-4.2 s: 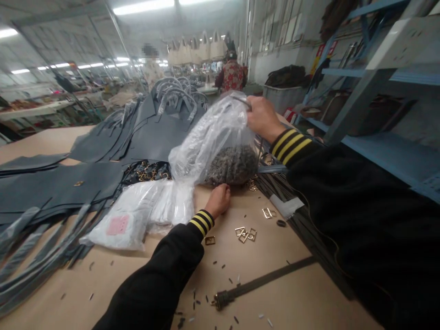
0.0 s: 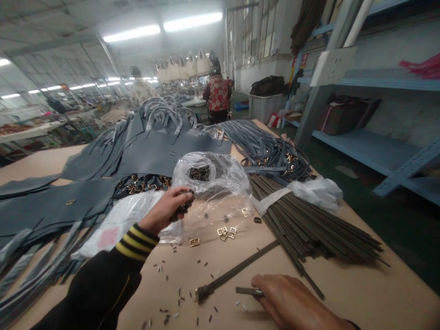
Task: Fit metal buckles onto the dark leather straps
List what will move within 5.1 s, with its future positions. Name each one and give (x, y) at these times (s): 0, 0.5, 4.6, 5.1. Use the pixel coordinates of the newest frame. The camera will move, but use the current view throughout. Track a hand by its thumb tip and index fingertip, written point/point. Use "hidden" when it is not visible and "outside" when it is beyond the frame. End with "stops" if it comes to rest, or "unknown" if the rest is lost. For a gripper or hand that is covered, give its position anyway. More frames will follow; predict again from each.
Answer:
dark leather strap: (253, 292) (244, 301) hidden hidden
handful of dark keeper loops: (184, 204) (185, 240) (185, 254) (185, 254)
left hand: (193, 197)/(194, 197) (191, 250)/(193, 239) (205, 188)/(204, 183) (210, 184)/(208, 180)
right hand: (265, 297)/(255, 301) (250, 309)/(252, 310) unknown

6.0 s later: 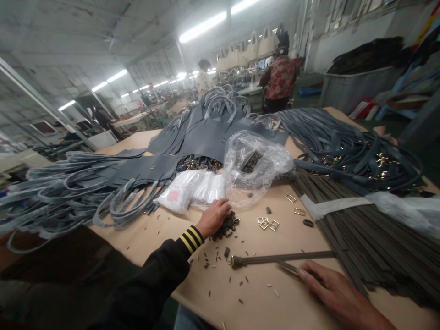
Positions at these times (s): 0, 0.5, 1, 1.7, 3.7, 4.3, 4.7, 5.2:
dark leather strap: (292, 270) (247, 306) (215, 323) (242, 307) hidden outside outside outside
left hand: (230, 212)/(232, 211) (208, 247)/(217, 258) (204, 288)/(211, 282) (210, 257)/(216, 251) outside outside outside outside
right hand: (298, 269)/(304, 287) (250, 313)/outside outside (241, 313)/outside unknown

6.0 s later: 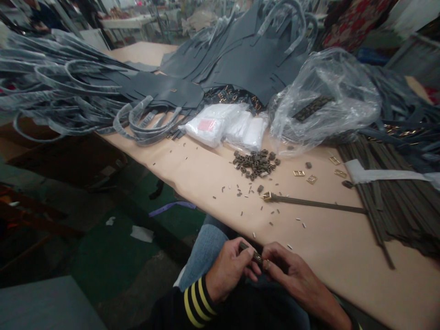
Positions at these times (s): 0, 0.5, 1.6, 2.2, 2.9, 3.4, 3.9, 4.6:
dark leather strap: (256, 258) (257, 254) (267, 280) (267, 279) (266, 266) (282, 278) (282, 275) (273, 227)
gold metal buckle: (259, 260) (260, 258) (270, 273) (266, 270) (264, 262) (265, 273) (265, 267) (260, 225)
left hand: (258, 248)/(255, 256) (259, 254)/(256, 254) (266, 268)/(266, 271) (270, 274)/(260, 270) (265, 267)/(263, 264) (267, 279)/(262, 266) (271, 275)/(265, 266) (268, 225)/(265, 236)
right hand: (263, 260)/(265, 270) (258, 255)/(263, 260) (267, 272)/(271, 276) (265, 269)/(268, 273) (267, 266)/(270, 272) (271, 277)/(276, 284) (279, 275)/(274, 279) (276, 227)/(273, 235)

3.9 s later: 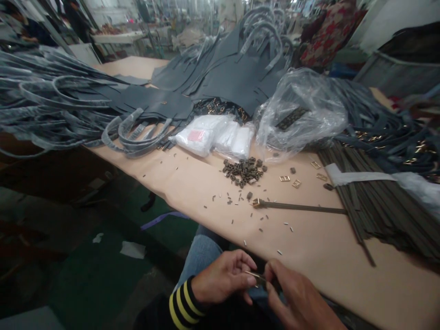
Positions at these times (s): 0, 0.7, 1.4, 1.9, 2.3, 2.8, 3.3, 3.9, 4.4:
dark leather strap: (272, 282) (261, 234) (259, 216) (288, 215) (296, 225) (297, 226) (302, 230) stops
gold metal buckle: (255, 276) (249, 233) (239, 225) hidden hidden hidden hidden hidden hidden
small dark keeper loop: hidden (249, 193) (249, 196) (263, 228) (270, 241) (270, 245) (270, 246) (278, 249) (271, 246)
left hand: (260, 283)/(256, 274) (257, 233)/(254, 243) (246, 218)/(242, 230) (258, 230)/(254, 240) (266, 242)/(260, 253) stops
right hand: (269, 283)/(266, 288) (265, 234)/(262, 241) (251, 193)/(247, 195) (269, 231)/(261, 228) (274, 243)/(268, 243) (272, 247)/(271, 250) (272, 247)/(266, 247) (274, 246)/(275, 248) (273, 245)/(265, 244)

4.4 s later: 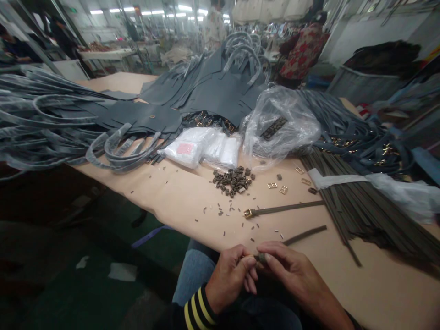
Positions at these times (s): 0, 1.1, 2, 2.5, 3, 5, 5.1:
dark leather strap: (290, 241) (299, 248) (281, 225) (289, 227) (287, 255) (300, 229) (300, 229)
gold metal buckle: hidden (253, 262) (240, 260) (235, 250) (238, 256) hidden hidden
left hand: (256, 255)/(255, 267) (263, 271)/(264, 262) (250, 261)/(248, 260) (247, 247)/(247, 254) (249, 256)/(248, 261) (252, 208)/(253, 206) (251, 205)/(253, 201)
right hand: (263, 256)/(256, 256) (262, 261)/(265, 267) (260, 259)/(256, 262) (259, 241)/(253, 236) (282, 265)/(288, 266) (336, 188)/(334, 188) (338, 189)/(334, 191)

